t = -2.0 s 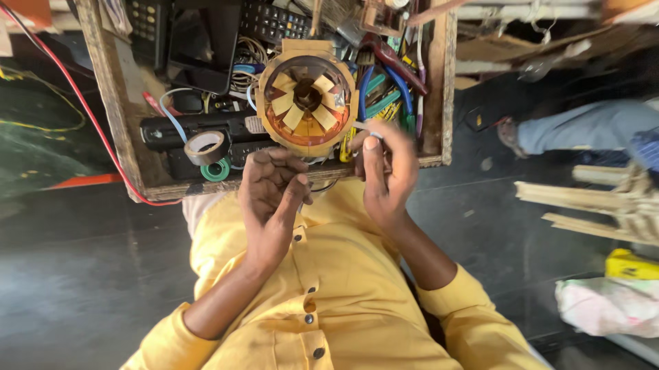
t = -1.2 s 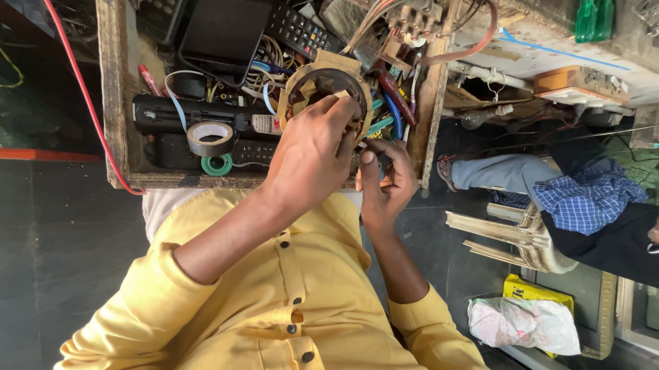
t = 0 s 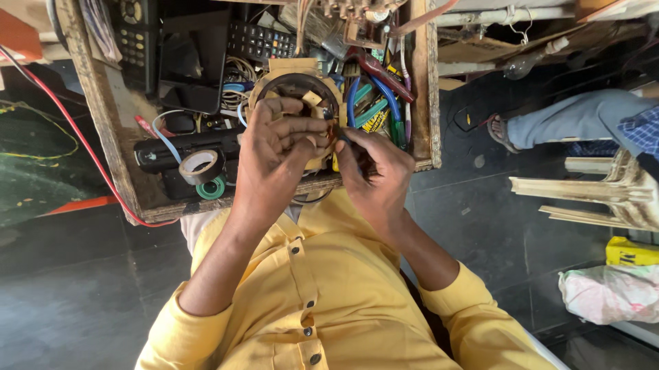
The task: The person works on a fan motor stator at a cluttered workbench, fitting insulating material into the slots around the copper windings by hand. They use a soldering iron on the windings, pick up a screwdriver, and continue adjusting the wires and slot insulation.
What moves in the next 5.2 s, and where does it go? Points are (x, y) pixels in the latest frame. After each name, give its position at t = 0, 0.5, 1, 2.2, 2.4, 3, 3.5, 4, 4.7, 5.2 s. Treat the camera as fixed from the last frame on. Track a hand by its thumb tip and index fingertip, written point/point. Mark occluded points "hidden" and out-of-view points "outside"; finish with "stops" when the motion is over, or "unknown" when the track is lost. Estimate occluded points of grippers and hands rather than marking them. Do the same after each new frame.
small black tool with blue end: (356, 154) (490, 115) (617, 117) outside outside outside outside outside outside outside
left hand: (308, 145)/(299, 111) (450, 108)/(440, 76) (584, 109)/(570, 79) outside/(636, 102) (658, 139)/(634, 108) outside/(651, 109) outside outside outside outside
right hand: (342, 148)/(347, 134) (475, 109)/(483, 95) (598, 106)/(612, 91) (658, 131)/outside (658, 135)/outside outside outside outside outside outside

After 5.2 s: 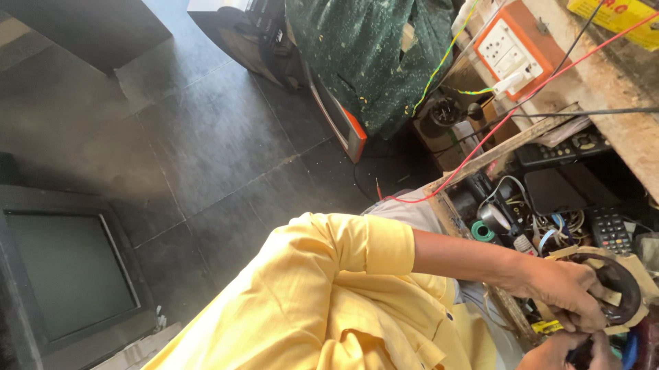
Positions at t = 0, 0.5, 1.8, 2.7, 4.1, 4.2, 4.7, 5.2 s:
small black tool with blue end: (581, 353) (581, 348) (595, 364) outside outside outside outside outside
left hand: (601, 329)/(586, 323) (593, 321)/(584, 318) (602, 308)/(634, 302) (630, 340)/(646, 335) (617, 358)/outside (618, 361)/outside outside outside
right hand: (590, 337)/(601, 327) (578, 330)/(584, 319) (598, 343)/(624, 347) (614, 367)/(639, 369) outside outside outside outside

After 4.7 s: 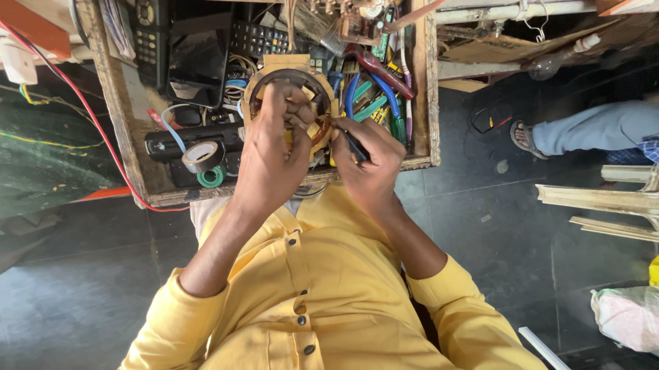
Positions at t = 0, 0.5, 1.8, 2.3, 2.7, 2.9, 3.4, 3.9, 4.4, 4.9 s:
small black tool with blue end: (354, 145) (355, 154) hidden hidden hidden (132, 152) (118, 123) (126, 119) (159, 117) (174, 108)
left hand: (299, 128)/(299, 100) (323, 131)/(307, 96) (329, 80)/(312, 34) (283, 64)/(268, 5) (285, 105)/(272, 66) (228, 91)/(217, 69) (216, 84)/(204, 61) (209, 81)/(202, 66) (235, 84)/(227, 62) (242, 80)/(231, 58)
right hand: (339, 133)/(340, 119) (344, 139)/(346, 126) (311, 52)/(310, 23) (256, 34)/(248, 19) (267, 87)/(261, 81) (245, 98)/(239, 88) (239, 88)/(213, 82) (244, 86)/(214, 83) (262, 89)/(230, 84) (269, 83)/(237, 74)

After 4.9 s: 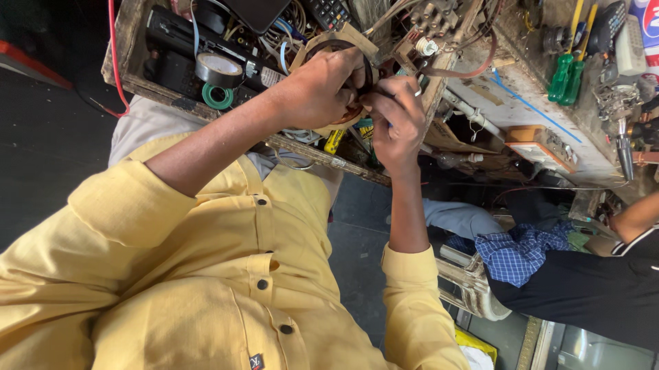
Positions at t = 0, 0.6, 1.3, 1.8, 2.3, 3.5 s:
small black tool with blue end: (382, 114) (386, 97) (404, 90) (470, 108) (405, 134) (391, 105)
left hand: (349, 93)/(353, 79) (348, 83)/(353, 70) (350, 75)/(356, 64) (359, 68)/(358, 57) (355, 107)/(363, 89) (342, 56)/(345, 40)
right hand: (373, 109)/(367, 97) (374, 95)/(367, 84) (379, 88)/(378, 74) (423, 97)/(428, 92) (377, 128)/(383, 120) outside

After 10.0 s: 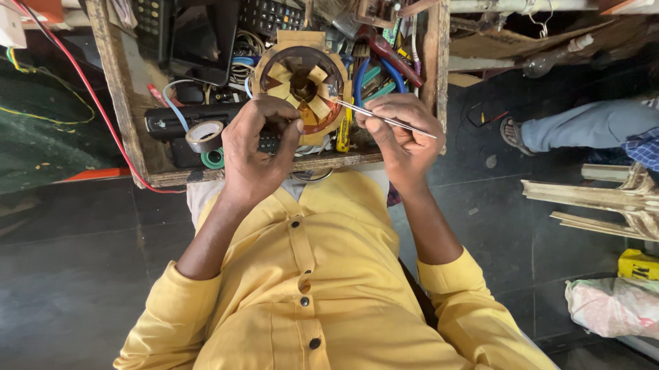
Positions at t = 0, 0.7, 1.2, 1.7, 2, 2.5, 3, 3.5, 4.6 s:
metal tweezers: (383, 118) (396, 133) (396, 134) (396, 137) (399, 136) (394, 140) (394, 139) (396, 138) (395, 146)
left hand: (298, 122)/(288, 114) (313, 121)/(304, 114) (316, 120)/(308, 113) (317, 117)/(308, 110) (316, 117)/(308, 110) (316, 119)/(308, 111) (314, 119)/(307, 112) (315, 117)/(308, 110) (317, 126)/(310, 120)
right hand: (371, 121)/(377, 110) (383, 134)/(384, 129) (377, 135)/(381, 128) (376, 135)/(382, 132) (377, 136)/(383, 133) (377, 139)/(380, 141) (375, 138)/(378, 138) (379, 137)/(382, 138) (377, 145)/(381, 147)

